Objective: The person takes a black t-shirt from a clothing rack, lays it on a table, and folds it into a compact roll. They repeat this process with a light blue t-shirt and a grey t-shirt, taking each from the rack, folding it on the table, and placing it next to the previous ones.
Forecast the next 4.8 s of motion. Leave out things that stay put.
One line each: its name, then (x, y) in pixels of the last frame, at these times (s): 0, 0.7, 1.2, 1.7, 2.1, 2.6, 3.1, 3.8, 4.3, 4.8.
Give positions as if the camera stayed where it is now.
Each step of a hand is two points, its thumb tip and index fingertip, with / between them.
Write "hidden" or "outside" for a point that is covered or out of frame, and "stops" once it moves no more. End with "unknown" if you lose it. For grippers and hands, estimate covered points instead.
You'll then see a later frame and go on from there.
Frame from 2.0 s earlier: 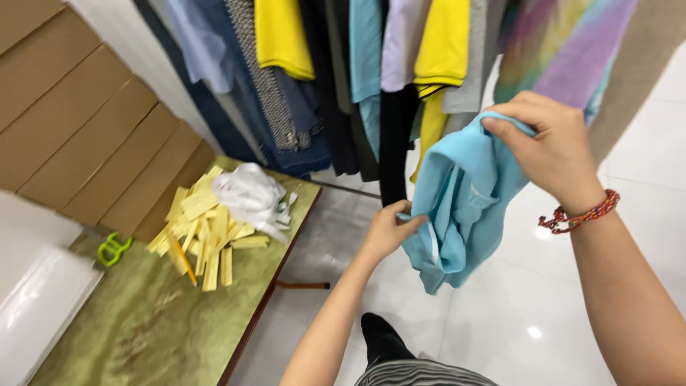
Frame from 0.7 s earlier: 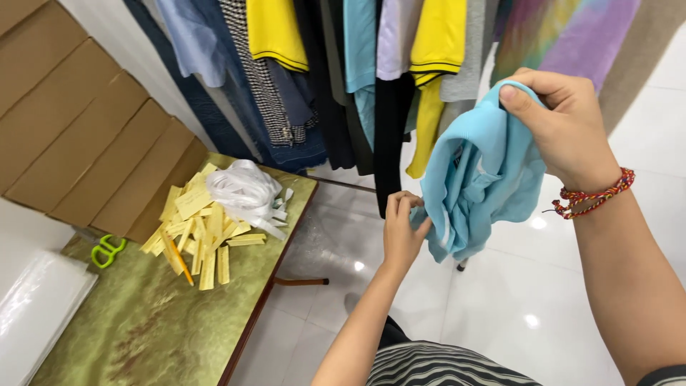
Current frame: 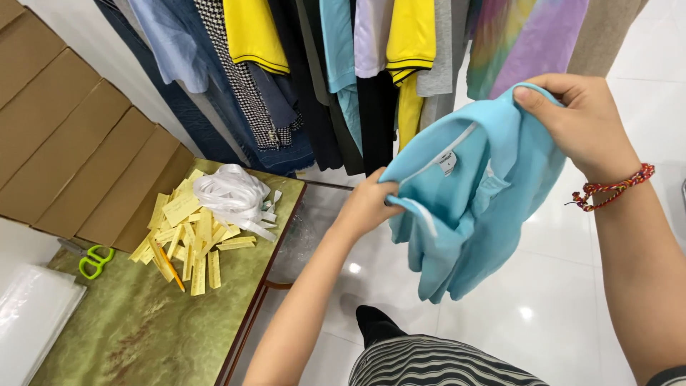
light blue polo shirt: (474, 193) (465, 183) (460, 204) (466, 232) (416, 237) (408, 253) (419, 243) (417, 235) (446, 215) (478, 227)
left hand: (400, 208)/(386, 203) (354, 184)/(356, 188) (376, 220)/(389, 212) (376, 238)/(385, 236) (389, 217)/(402, 207) (412, 217)/(413, 202) (412, 218)/(423, 207) (399, 215)/(400, 213) (420, 250)/(413, 211) (396, 243)/(399, 249)
right hand: (515, 91)/(511, 99) (526, 95)/(513, 107) (492, 122)/(484, 136) (500, 159)/(489, 169) (458, 182)/(452, 184) (413, 229)/(410, 215) (429, 216)/(426, 194) (429, 199)/(435, 194) (473, 199)/(472, 190) (521, 189)/(528, 185)

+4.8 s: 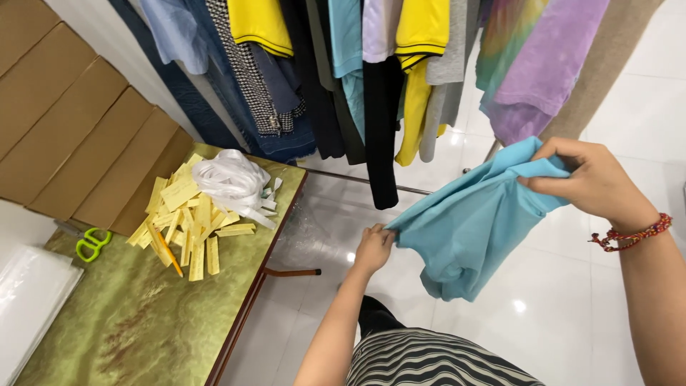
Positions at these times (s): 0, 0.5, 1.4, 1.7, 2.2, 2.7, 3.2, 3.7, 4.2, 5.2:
light blue polo shirt: (477, 220) (465, 212) (355, 274) (301, 340) outside outside outside outside outside outside
left hand: (393, 233)/(396, 240) (421, 245)/(408, 238) (253, 315)/(256, 309) outside outside outside outside outside outside outside
right hand: (522, 182)/(531, 177) (492, 189)/(508, 184) (423, 220)/(438, 217) (376, 282)/(383, 273) outside outside outside outside/(154, 385) outside (4, 354)/(4, 346)

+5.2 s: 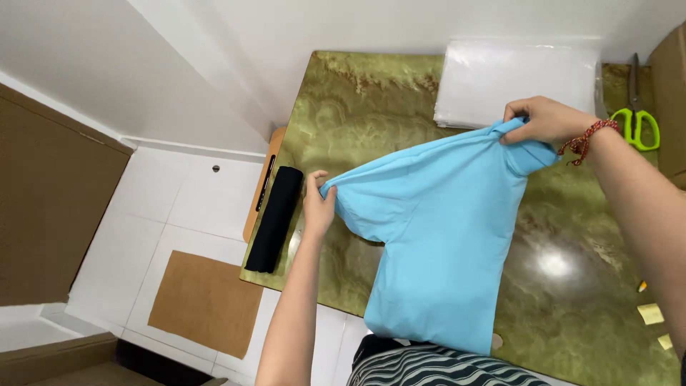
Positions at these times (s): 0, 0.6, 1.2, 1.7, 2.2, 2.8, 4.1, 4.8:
left hand: (332, 187)/(327, 176) (365, 191)/(359, 179) (366, 206)/(372, 187) (404, 225)/(411, 207) (391, 252)/(369, 211) (383, 248)/(389, 228) (418, 167)/(419, 168) (443, 182)/(431, 171)
right hand: (502, 140)/(509, 134) (479, 153)/(485, 137) (380, 237)/(391, 200) (393, 200)/(399, 202) (414, 200)/(430, 195) (452, 238)/(471, 226) (487, 179)/(488, 169) (483, 197)/(489, 185)

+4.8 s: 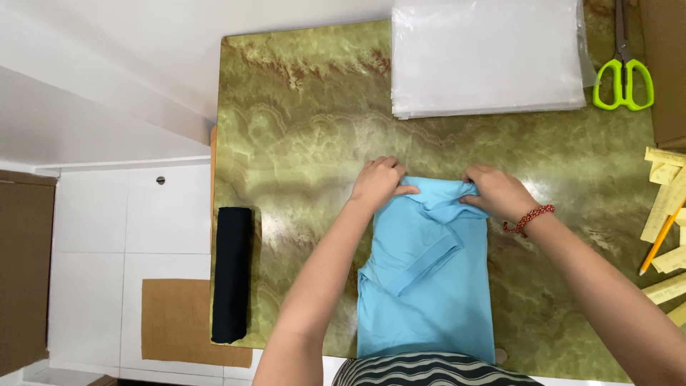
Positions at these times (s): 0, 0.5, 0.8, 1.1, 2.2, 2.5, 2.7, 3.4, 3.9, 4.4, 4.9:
light blue polo shirt: (427, 257) (428, 272) (430, 274) (429, 274) (428, 282) (427, 297) (429, 295) (427, 296) (428, 310) (429, 305) (430, 287)
left hand: (415, 191)/(399, 177) (414, 216)/(411, 216) (407, 231)/(400, 231) (404, 224)/(401, 203) (393, 234)/(391, 226) (383, 255)/(388, 254) (378, 266)/(389, 254) (389, 261)/(391, 241) (385, 287)/(395, 262) (389, 273)/(389, 240) (377, 252)/(383, 227)
right hand: (463, 202)/(467, 185) (477, 217)/(471, 216) (473, 239)/(472, 232) (468, 233)/(473, 209) (469, 239)/(460, 217) (477, 263)/(463, 245) (476, 260)/(464, 239) (466, 273)/(460, 246) (486, 282)/(464, 260) (459, 298)/(459, 259) (462, 253)/(454, 225)

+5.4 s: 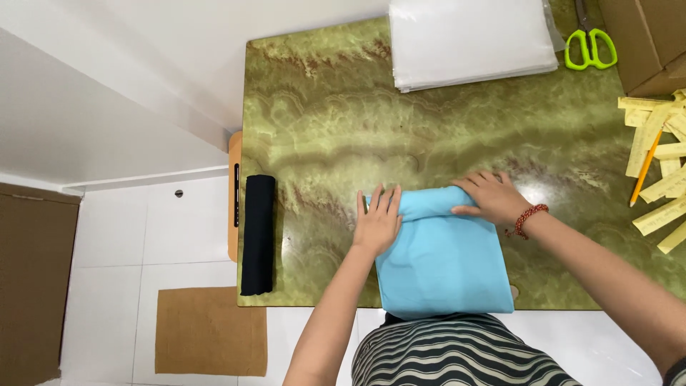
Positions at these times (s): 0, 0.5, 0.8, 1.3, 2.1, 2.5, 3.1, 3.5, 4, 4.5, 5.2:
light blue polo shirt: (442, 241) (437, 243) (439, 246) (435, 250) (431, 242) (430, 246) (424, 236) (423, 247) (425, 247) (412, 233) (408, 228)
left hand: (399, 216)/(398, 187) (391, 203)/(393, 189) (407, 232)/(397, 200) (412, 227)/(398, 190) (401, 203)/(401, 196) (412, 225)/(405, 198) (392, 218)/(383, 200) (391, 236)/(387, 214) (398, 236)/(384, 213) (400, 231)/(379, 205) (394, 238)/(381, 205)
right hand: (450, 209)/(453, 184) (451, 210)/(448, 185) (441, 223)/(445, 185) (434, 229)/(437, 197) (426, 218)/(427, 184) (424, 223)/(425, 192) (409, 215)/(410, 184) (418, 229)/(415, 199) (419, 229)/(416, 204) (421, 224)/(418, 195) (417, 230)/(417, 197)

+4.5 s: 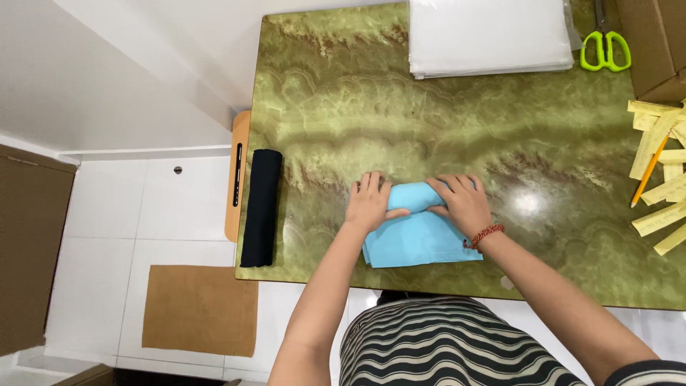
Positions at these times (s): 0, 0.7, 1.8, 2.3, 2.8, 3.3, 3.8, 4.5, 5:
light blue polo shirt: (418, 218) (414, 212) (381, 210) (300, 198) (294, 196) (290, 199) (290, 199) hidden hidden
left hand: (407, 214)/(387, 187) (400, 220)/(389, 187) (366, 242)/(365, 223) (307, 239)/(296, 224) (306, 232)/(293, 222) (328, 227)/(320, 214) (428, 206)/(432, 193) outside unknown
right hand: (428, 209)/(427, 180) (422, 215)/(425, 183) (402, 213)/(387, 188) (376, 206)/(380, 178) (379, 207)/(381, 179) (392, 212)/(390, 190) (495, 196)/(500, 178) outside unknown

